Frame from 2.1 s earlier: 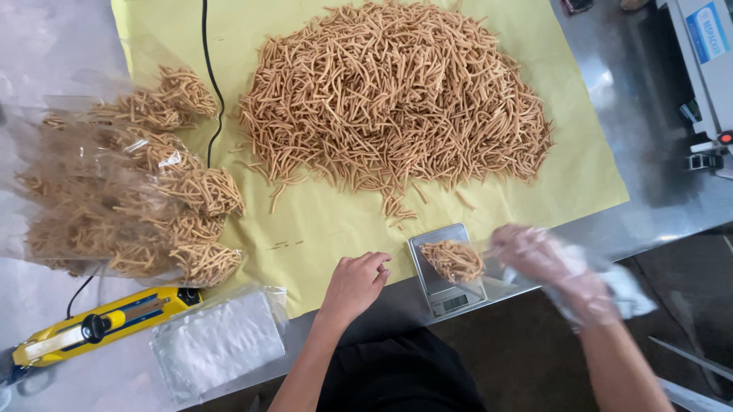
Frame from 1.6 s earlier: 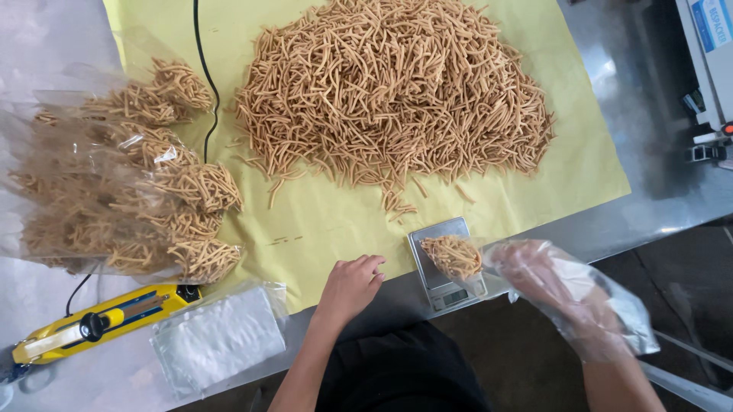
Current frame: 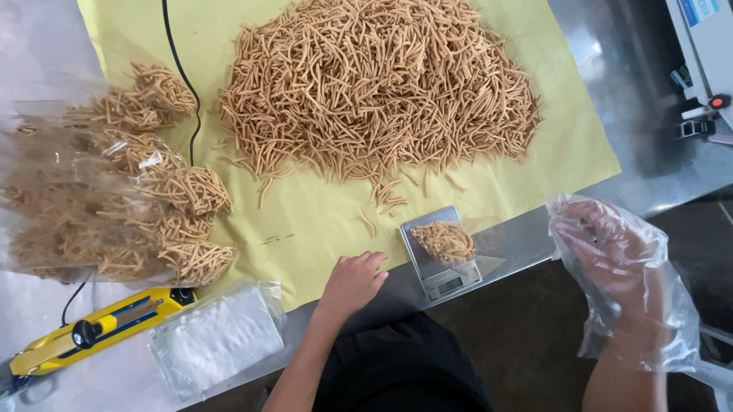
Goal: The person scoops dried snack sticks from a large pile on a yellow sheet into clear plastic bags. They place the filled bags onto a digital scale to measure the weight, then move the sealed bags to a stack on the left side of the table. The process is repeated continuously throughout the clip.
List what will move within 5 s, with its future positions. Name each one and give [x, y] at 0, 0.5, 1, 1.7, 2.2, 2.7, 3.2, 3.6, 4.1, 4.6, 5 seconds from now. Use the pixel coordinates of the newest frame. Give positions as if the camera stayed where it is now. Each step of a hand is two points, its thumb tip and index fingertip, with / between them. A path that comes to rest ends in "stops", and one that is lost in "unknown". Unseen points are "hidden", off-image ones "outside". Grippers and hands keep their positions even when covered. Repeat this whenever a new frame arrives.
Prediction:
clear plastic bag of snack sticks: [444, 241] [444, 241] [444, 241] [444, 241] [455, 241] [358, 218] [195, 225] [210, 231] stops
left hand: [386, 275]/[383, 256] [422, 278]/[422, 259] [413, 281]/[411, 262] [439, 263]/[440, 241] [479, 248]/[480, 232] [320, 230]/[321, 199] [153, 236]/[143, 219] [263, 309]/[223, 311] [250, 310]/[249, 308] [233, 311]/[219, 309] [204, 326]/[207, 318]
right hand: [599, 228]/[575, 211] [516, 248]/[516, 227] [461, 241]/[467, 236] [580, 215]/[580, 220] [596, 255]/[594, 256] [543, 246]/[545, 246] [473, 233]/[476, 230] [447, 226]/[453, 218] [417, 209]/[424, 201] [403, 200]/[408, 193] [440, 193]/[444, 191]

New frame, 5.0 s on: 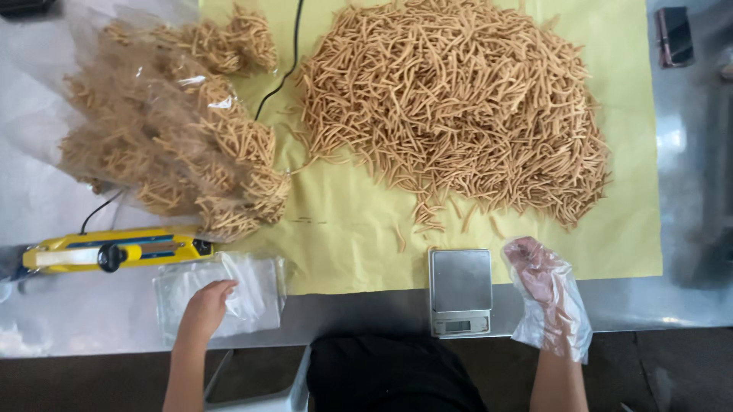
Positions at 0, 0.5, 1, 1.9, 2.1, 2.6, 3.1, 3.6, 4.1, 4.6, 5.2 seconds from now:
clear plastic bag of snack sticks: [243, 293] [322, 253] [412, 197] [486, 168] [479, 176] [470, 187] [471, 184] [461, 180] [455, 176] [418, 177] [392, 179]
large handful of snack sticks: hidden hidden hidden [554, 184] [558, 185] [584, 175] [551, 163] [511, 163] [459, 174] hidden hidden
left hand: [230, 288]/[234, 280] [327, 243]/[327, 233] [422, 209]/[416, 205] [480, 210]/[490, 176] [506, 206]/[505, 168] [494, 206]/[503, 181] [473, 205]/[473, 158] [464, 198]/[452, 150] [448, 199]/[447, 147] [410, 198]/[405, 148] [369, 184]/[384, 167]
right hand: [511, 250]/[513, 248] [619, 236]/[610, 233] [629, 199]/[604, 200] [581, 179]/[563, 174] [582, 184]/[567, 176] [600, 185]/[594, 168] [561, 186]/[593, 162] [554, 165]/[531, 149] [484, 165]/[485, 149] [529, 220]/[508, 206] [513, 205]/[493, 204]

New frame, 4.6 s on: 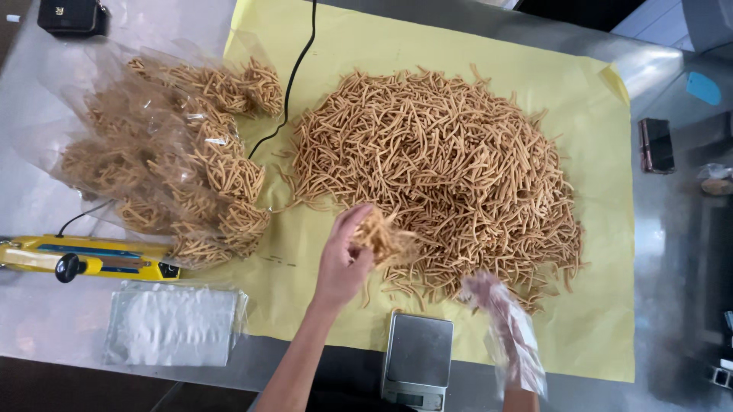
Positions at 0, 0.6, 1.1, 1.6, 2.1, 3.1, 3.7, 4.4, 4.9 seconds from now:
clear plastic bag of snack sticks: [380, 238] [360, 233] [366, 275] [377, 274] [371, 280] [473, 377] [485, 382] [476, 370] [460, 358]
small handful of snack sticks: hidden [478, 271] [498, 293] [443, 286] [442, 308] hidden hidden hidden hidden
left hand: [369, 257]/[371, 209] [340, 237]/[357, 222] [364, 299]/[373, 266] [372, 299]/[375, 267] [355, 306]/[359, 267] outside/[513, 395] outside/[543, 405] [487, 406]/[513, 392] [417, 370]/[434, 356]
right hand: [491, 294]/[476, 276] [488, 276]/[470, 271] [497, 292]/[490, 290] [455, 289]/[427, 277] [435, 316]/[437, 295] outside outside outside outside

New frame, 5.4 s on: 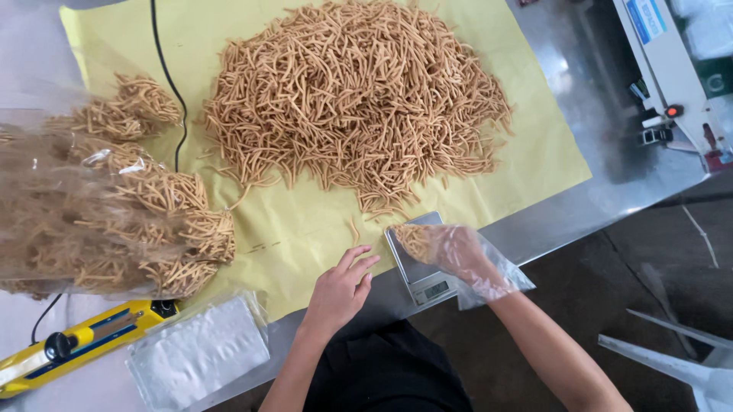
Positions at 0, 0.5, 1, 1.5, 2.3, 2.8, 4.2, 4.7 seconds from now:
clear plastic bag of snack sticks: [420, 244] [420, 244] [420, 244] [420, 244] [420, 244] [420, 244] [286, 210] [43, 111]
pinch of snack sticks: hidden [440, 244] [467, 179] [474, 137] [482, 245] [464, 239] hidden hidden
left hand: [369, 278]/[377, 258] [364, 279]/[369, 260] [356, 280]/[361, 262] [371, 298]/[377, 277] [371, 288]/[375, 268] [361, 287]/[364, 267] [280, 217]/[288, 180] [41, 113]/[7, 66]
right hand: [429, 239]/[413, 236] [443, 250]/[433, 239] [454, 190]/[457, 179] [459, 145]/[459, 132] [487, 239]/[475, 245] [468, 246]/[459, 246] [438, 187]/[436, 175] [404, 192]/[398, 179]

